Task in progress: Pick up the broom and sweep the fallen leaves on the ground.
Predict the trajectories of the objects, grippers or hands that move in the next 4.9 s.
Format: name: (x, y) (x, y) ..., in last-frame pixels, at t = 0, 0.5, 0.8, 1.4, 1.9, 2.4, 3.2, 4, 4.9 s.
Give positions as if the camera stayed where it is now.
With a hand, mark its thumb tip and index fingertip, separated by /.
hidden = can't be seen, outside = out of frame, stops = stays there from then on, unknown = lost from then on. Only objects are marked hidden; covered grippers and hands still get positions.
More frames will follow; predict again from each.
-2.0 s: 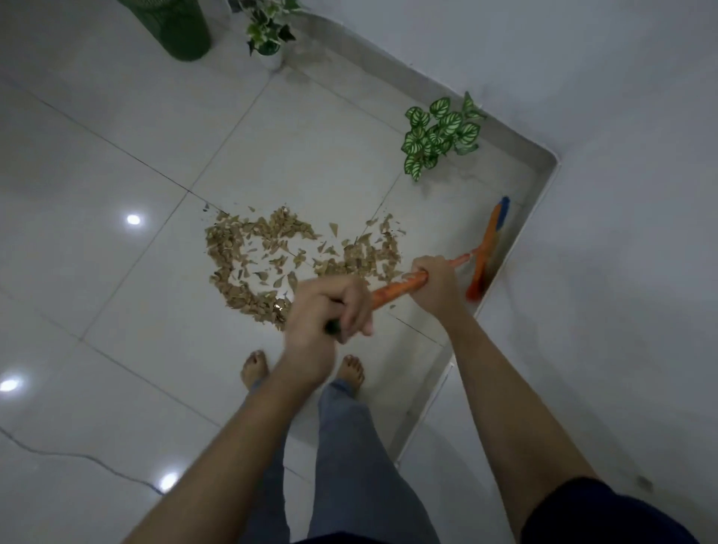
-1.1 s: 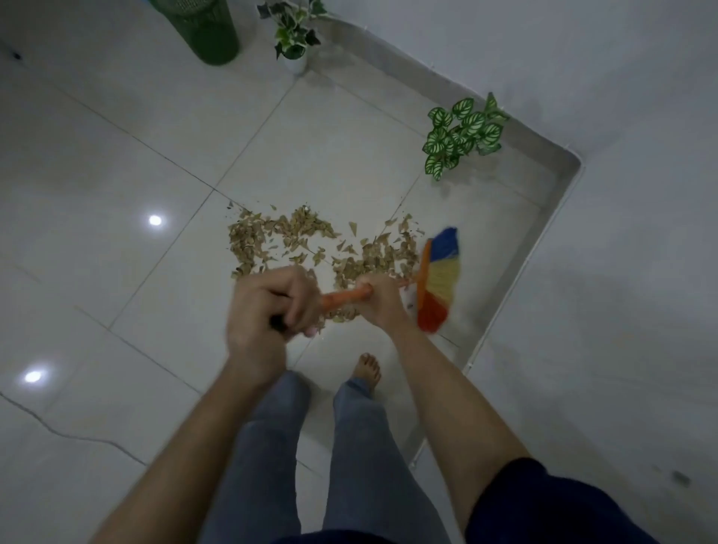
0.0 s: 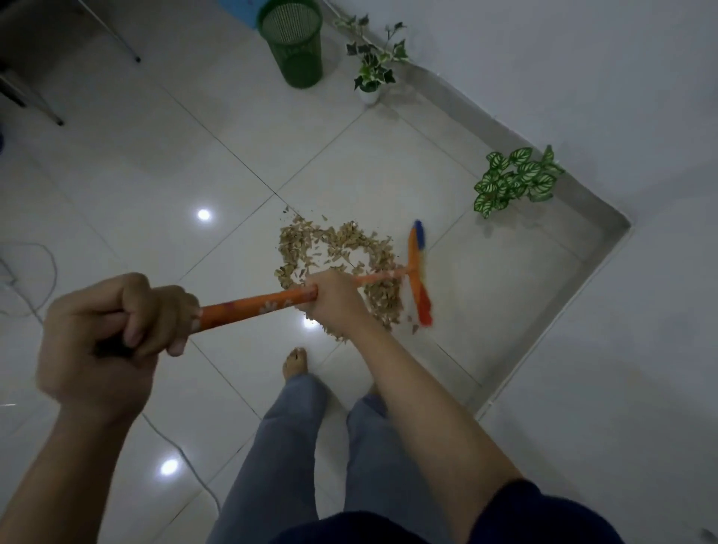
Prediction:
orange broom with multicolored bristles: (361, 280) (309, 326) (207, 311) (172, 345) (279, 369) (259, 288) (282, 253) (243, 252) (0, 75)
pile of dry brown leaves: (340, 260) (282, 281) (156, 292) (139, 305) (96, 294) (215, 263) (276, 220) (218, 220) outside
left hand: (123, 309)/(156, 330) (219, 339)/(212, 363) (31, 332)/outside (43, 352)/outside (134, 346)/(144, 369) (151, 260)/(139, 279) (176, 229)/(161, 245) (49, 219)/(39, 243) outside
right hand: (306, 302)/(314, 309) (320, 325)/(323, 331) (247, 298)/(248, 311) (220, 331)/(215, 341) (323, 348)/(318, 369) (289, 290)/(286, 299) (297, 265)/(299, 269) (275, 260)/(278, 270) (83, 125)/(74, 130)

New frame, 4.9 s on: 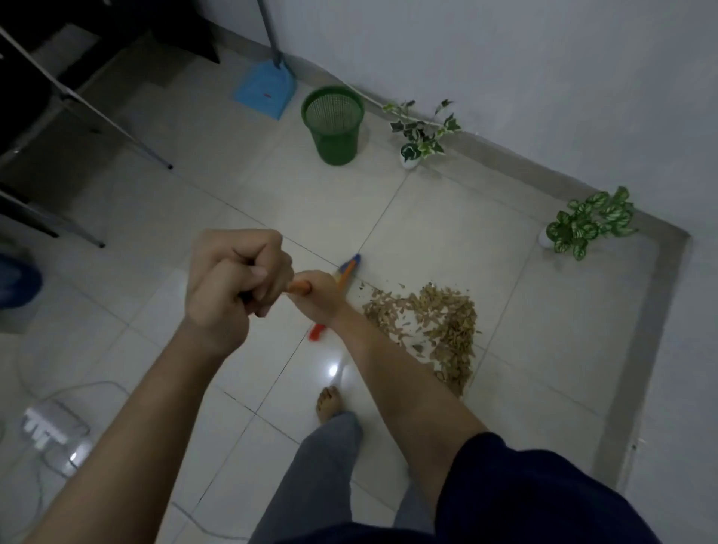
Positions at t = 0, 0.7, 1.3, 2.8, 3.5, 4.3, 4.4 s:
orange broom with multicolored bristles: (302, 287) (325, 270) (397, 250) (422, 96) (486, 185) (336, 219) (337, 259)
pile of dry brown leaves: (431, 328) (429, 321) (452, 318) (452, 318) (452, 318) (417, 345) (446, 358)
left hand: (268, 274)/(264, 289) (290, 234)/(285, 249) (408, 226)/(395, 244) outside (480, 65)/(455, 70) outside/(272, 22) (305, 99)/(299, 110)
right hand: (291, 289)/(296, 300) (322, 278)/(319, 287) (372, 250)/(370, 268) (409, 136)/(402, 148) (457, 198)/(449, 204) (376, 256)/(354, 265) (367, 285)/(349, 293)

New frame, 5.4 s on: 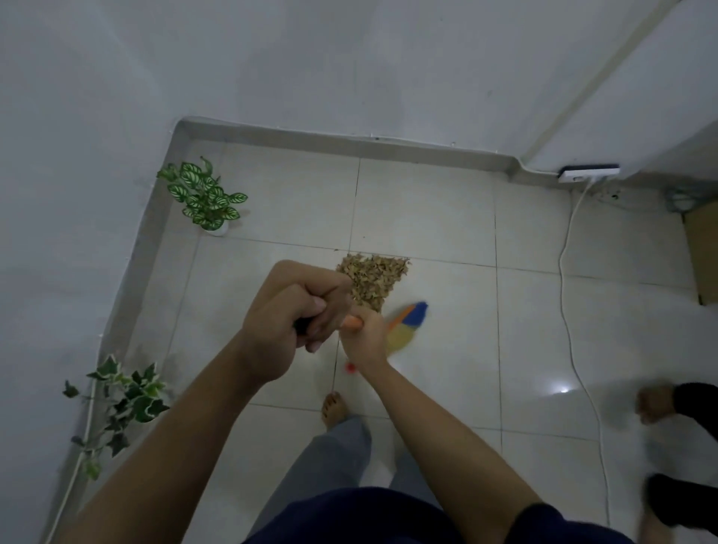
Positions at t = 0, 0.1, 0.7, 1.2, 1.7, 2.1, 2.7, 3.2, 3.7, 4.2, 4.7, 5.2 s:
orange broom with multicolored bristles: (353, 322) (337, 307) (423, 287) (397, 292) (405, 237) (410, 260) (455, 280) (467, 297) (407, 349) outside hidden hidden
pile of dry brown leaves: (372, 277) (367, 274) (391, 254) (429, 252) (443, 261) (441, 276) (361, 282) stops
left hand: (326, 302)/(308, 324) (301, 285)/(284, 311) (391, 286)/(394, 305) (380, 302)/(375, 334) (413, 247)/(424, 254) (424, 263)/(453, 260) (478, 273)/(483, 299) (461, 305)/(475, 329) (397, 440)/(392, 459) unknown
right hand: (345, 320)/(347, 329) (333, 305)/(334, 315) (419, 294)/(419, 294) (355, 295)/(382, 301) (380, 251)/(389, 248) (383, 275)/(393, 274) (425, 290)/(438, 290) (433, 303)/(442, 303) (378, 333)/(385, 336) outside outside outside

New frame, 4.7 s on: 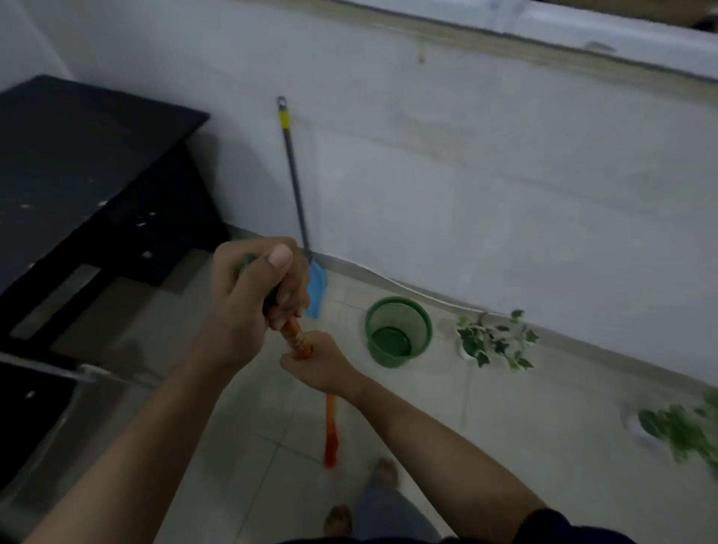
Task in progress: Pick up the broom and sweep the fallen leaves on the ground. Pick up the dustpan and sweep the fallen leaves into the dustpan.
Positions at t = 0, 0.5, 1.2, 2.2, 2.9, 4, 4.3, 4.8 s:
orange broom with multicolored bristles: (301, 347) (237, 201) (297, 139) (327, 178) (334, 207) outside outside outside
blue long-handled dustpan: (314, 286) (314, 286) (314, 286) (292, 263) (265, 292) (367, 465) (451, 537) outside
left hand: (302, 233)/(286, 294) (234, 88)/(215, 125) (302, 82)/(297, 86) (269, 137)/(271, 141) (178, 206)/(175, 208) (412, 448)/(403, 423) outside/(560, 535) outside
right hand: (290, 360)/(308, 364) (233, 239)/(250, 248) (303, 172)/(305, 171) (327, 179)/(327, 172) (342, 195)/(340, 195) outside outside unknown

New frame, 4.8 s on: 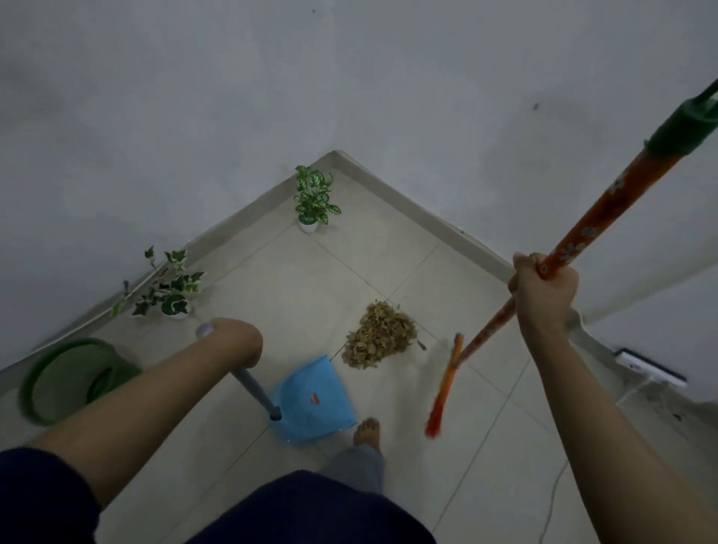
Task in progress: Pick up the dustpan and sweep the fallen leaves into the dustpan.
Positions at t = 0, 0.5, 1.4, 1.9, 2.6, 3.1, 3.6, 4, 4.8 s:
orange broom with multicolored bristles: (512, 307) (508, 212) (502, 201) (498, 224) (497, 229) (472, 302) (506, 323) (469, 355) (477, 357)
blue long-handled dustpan: (311, 400) (326, 376) (355, 370) (354, 380) stops
pile of dry brown leaves: (380, 334) (380, 334) (380, 334) (380, 334) (380, 334) (484, 267) (524, 305) (491, 309) (505, 322)
left hand: (243, 357)/(228, 355) (270, 375)/(260, 381) (291, 383)/(279, 389) (380, 261)/(356, 260) (513, 175)/(526, 212) (496, 270)/(523, 302) (546, 319)/(565, 350) (498, 342)/(525, 369) (556, 336)/(586, 365)
right hand: (518, 254)/(521, 272) (508, 178)/(513, 191) (488, 178)/(503, 188) (475, 212)/(499, 213) (463, 258)/(473, 262) (437, 329)/(449, 329) (468, 338)/(487, 332) (434, 374)/(441, 375) (420, 388)/(428, 389)

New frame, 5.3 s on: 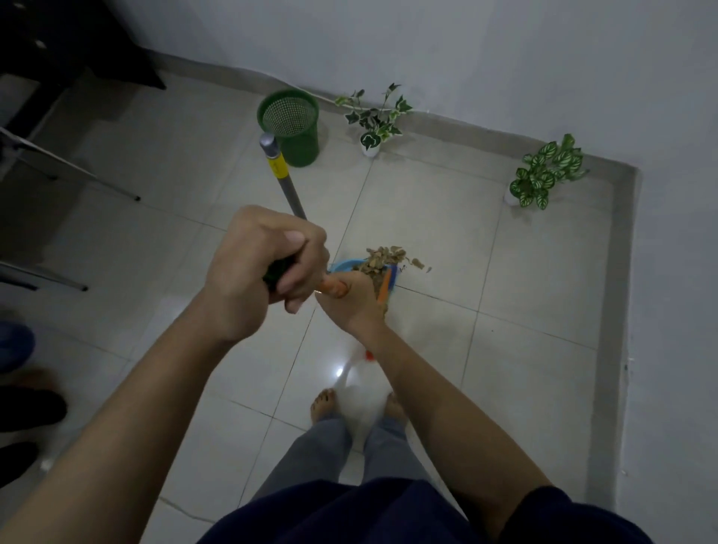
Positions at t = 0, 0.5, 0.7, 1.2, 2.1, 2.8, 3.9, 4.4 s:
orange broom with multicolored bristles: (335, 287) (428, 270) (408, 280) (448, 318) (272, 414) (296, 374) (249, 515) (368, 520)
pile of dry brown leaves: (378, 266) (409, 227) (410, 235) (374, 279) stops
left hand: (320, 231)/(302, 280) (417, 237)/(415, 277) (397, 253)/(398, 294) (449, 268)/(420, 315) (144, 403)/(140, 438) (213, 382)/(187, 423) outside outside
right hand: (321, 288)/(327, 303) (404, 276)/(425, 286) (388, 296)/(402, 300) (419, 321)/(441, 336) (309, 366)/(304, 391) (324, 335)/(319, 352) (254, 443)/(268, 468) (339, 465)/(343, 484)

